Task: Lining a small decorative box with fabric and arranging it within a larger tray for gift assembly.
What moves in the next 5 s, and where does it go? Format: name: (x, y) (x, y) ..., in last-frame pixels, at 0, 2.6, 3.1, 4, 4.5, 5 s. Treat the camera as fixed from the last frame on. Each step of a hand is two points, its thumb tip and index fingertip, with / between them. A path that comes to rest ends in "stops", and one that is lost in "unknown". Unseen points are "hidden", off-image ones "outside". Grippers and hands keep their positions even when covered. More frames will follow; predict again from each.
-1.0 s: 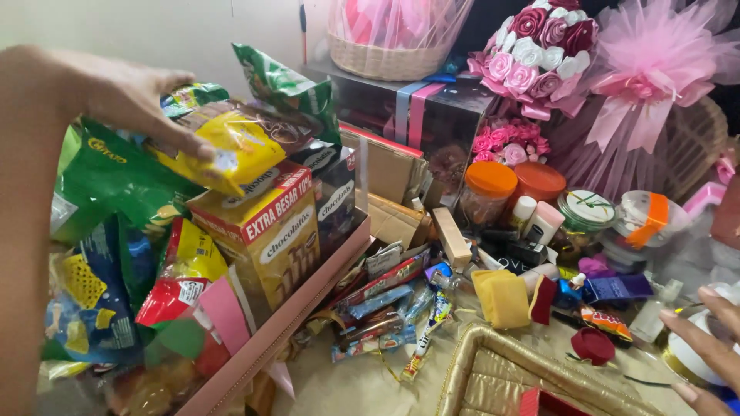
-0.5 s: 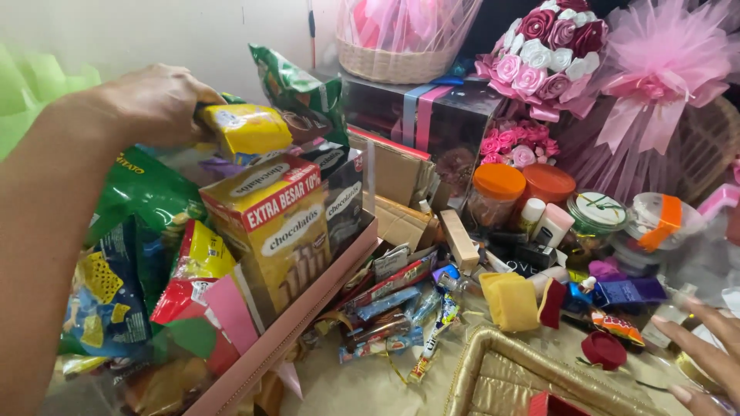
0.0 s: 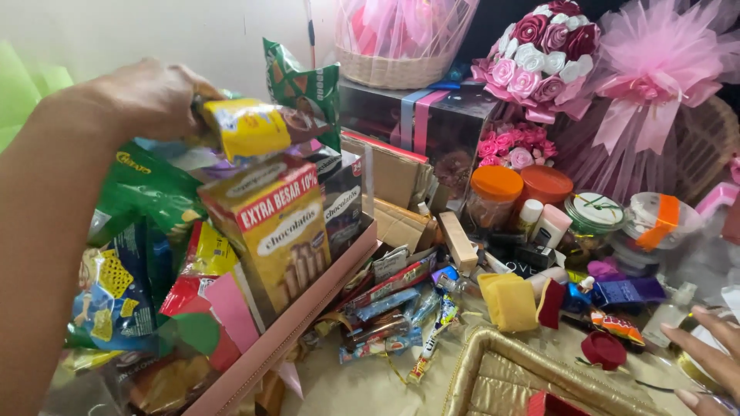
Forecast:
yellow and brown snack bag: (257, 127) (253, 158) (256, 156) (263, 154) stops
small green snack bag: (303, 92) (285, 98) (302, 103) (342, 113) stops
purple-wrapped bouquet with red base: hidden (227, 122) (227, 122) (247, 71) hidden hidden
left hand: (210, 137)/(224, 107) (236, 138)/(216, 148) unknown

